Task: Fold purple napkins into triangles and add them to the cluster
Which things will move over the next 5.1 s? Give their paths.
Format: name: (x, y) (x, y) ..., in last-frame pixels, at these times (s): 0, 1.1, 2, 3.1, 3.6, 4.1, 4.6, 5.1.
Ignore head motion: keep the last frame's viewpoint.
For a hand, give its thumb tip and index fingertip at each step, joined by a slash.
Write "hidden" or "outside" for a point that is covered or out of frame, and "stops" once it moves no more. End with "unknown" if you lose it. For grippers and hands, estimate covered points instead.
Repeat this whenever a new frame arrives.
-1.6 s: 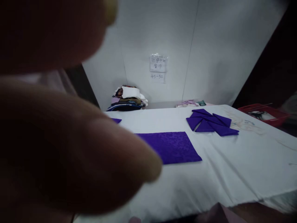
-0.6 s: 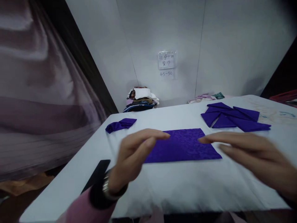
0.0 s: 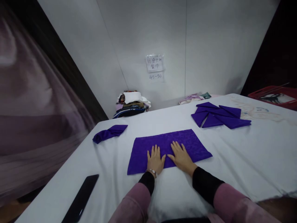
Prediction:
purple napkin: (166, 147) (166, 147) (166, 147) (166, 147) (166, 147) (166, 147) (161, 150) (161, 147)
left hand: (164, 155)/(159, 147) (157, 141)/(152, 137) (151, 148)/(147, 141) (177, 158)/(170, 146) (135, 163)/(128, 158) (134, 156)/(131, 152) (137, 142)/(136, 143) (137, 141)/(137, 141)
right hand: (170, 155)/(171, 144) (163, 142)/(165, 135) (184, 132)/(187, 128) (200, 152)/(196, 149) unknown

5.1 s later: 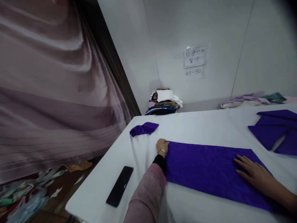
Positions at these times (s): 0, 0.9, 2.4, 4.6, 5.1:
purple napkin: (208, 167) (208, 159) (201, 161) (220, 180) (247, 173)
left hand: (167, 142)/(167, 142) (167, 139)/(166, 138) (190, 175)/(189, 162) (187, 204)/(173, 174) (243, 202)/(247, 180)
right hand: (235, 170)/(231, 160) (183, 164)/(181, 150) (238, 182)/(240, 165) outside/(183, 193) (258, 175)/(258, 174)

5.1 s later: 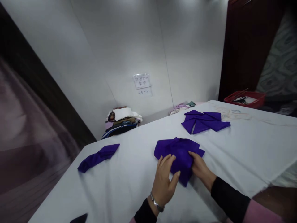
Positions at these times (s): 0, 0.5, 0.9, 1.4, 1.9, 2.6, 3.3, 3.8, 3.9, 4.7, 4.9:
purple napkin: (180, 154) (184, 156) (184, 158) (186, 159) (186, 159) (185, 159) (183, 159) (175, 160) (174, 157) stops
left hand: (177, 172)/(175, 156) (175, 167)/(174, 160) (163, 154)/(161, 150) (165, 150)/(163, 149) (166, 151)/(164, 149) (163, 155)/(159, 150) (164, 161)/(160, 152) (168, 161)/(166, 153) (183, 178)/(182, 166) (190, 170)/(190, 162) (191, 169)/(191, 161)
right hand: (187, 152)/(187, 152) (197, 155)/(197, 152) (201, 154)/(200, 151) (203, 155)/(206, 146) (203, 155)/(204, 145) (206, 155)/(205, 146) (204, 155)/(201, 151) (194, 165)/(196, 166) (194, 163)/(195, 161) (197, 158)/(196, 156) (200, 159)/(197, 155)

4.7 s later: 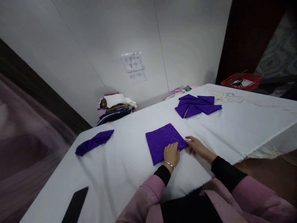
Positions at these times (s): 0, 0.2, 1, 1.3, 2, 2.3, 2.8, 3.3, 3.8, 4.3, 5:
purple napkin: (164, 141) (164, 141) (165, 141) (165, 141) (165, 147) (165, 146) (164, 147) (164, 147) (163, 148) (166, 148) (169, 150)
left hand: (178, 150)/(178, 143) (179, 149)/(179, 142) (182, 148)/(184, 143) (182, 148)/(183, 144) (147, 168)/(152, 157) (150, 169)/(153, 157) (149, 170)/(153, 159) (150, 171)/(153, 160) (150, 171)/(153, 161) (155, 144)/(155, 140) (168, 129)/(168, 129)
right hand: (185, 140)/(184, 138) (187, 140)/(186, 137) (189, 144)/(186, 137) (186, 142)/(186, 137) (187, 149)/(182, 144) (190, 148)/(188, 149) (186, 155)/(181, 149) (188, 157)/(182, 154) (169, 147)/(165, 141) (172, 130)/(172, 129) (173, 128)/(172, 129)

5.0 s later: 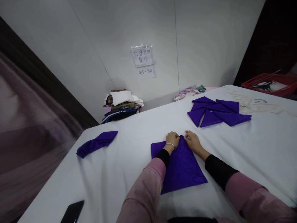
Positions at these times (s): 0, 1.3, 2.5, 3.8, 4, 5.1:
left hand: (179, 138)/(179, 138) (164, 158)/(163, 149) (168, 190)/(166, 174) (156, 195)/(163, 188) (154, 186)/(159, 182) (188, 212)/(190, 200)
right hand: (185, 137)/(184, 139) (175, 147)/(173, 138) (207, 183)/(196, 171) (205, 182)/(196, 179) (201, 180)/(195, 178) (198, 197)/(195, 200)

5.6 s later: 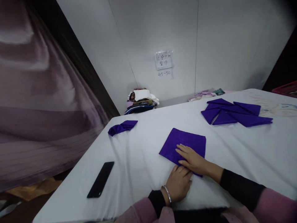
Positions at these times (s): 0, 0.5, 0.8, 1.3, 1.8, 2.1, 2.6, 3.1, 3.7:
left hand: (192, 183)/(195, 174) (192, 183)/(194, 175) (192, 183)/(194, 175) (192, 184)/(194, 175) (176, 151)/(173, 143) (176, 153)/(166, 143) stops
right hand: (181, 161)/(176, 150) (182, 151)/(181, 141) (173, 153)/(170, 142) (168, 144)/(166, 136) (169, 143)/(167, 136) (169, 141)/(168, 133) (172, 132)/(173, 127) (168, 144)/(165, 136) (166, 147)/(163, 138)

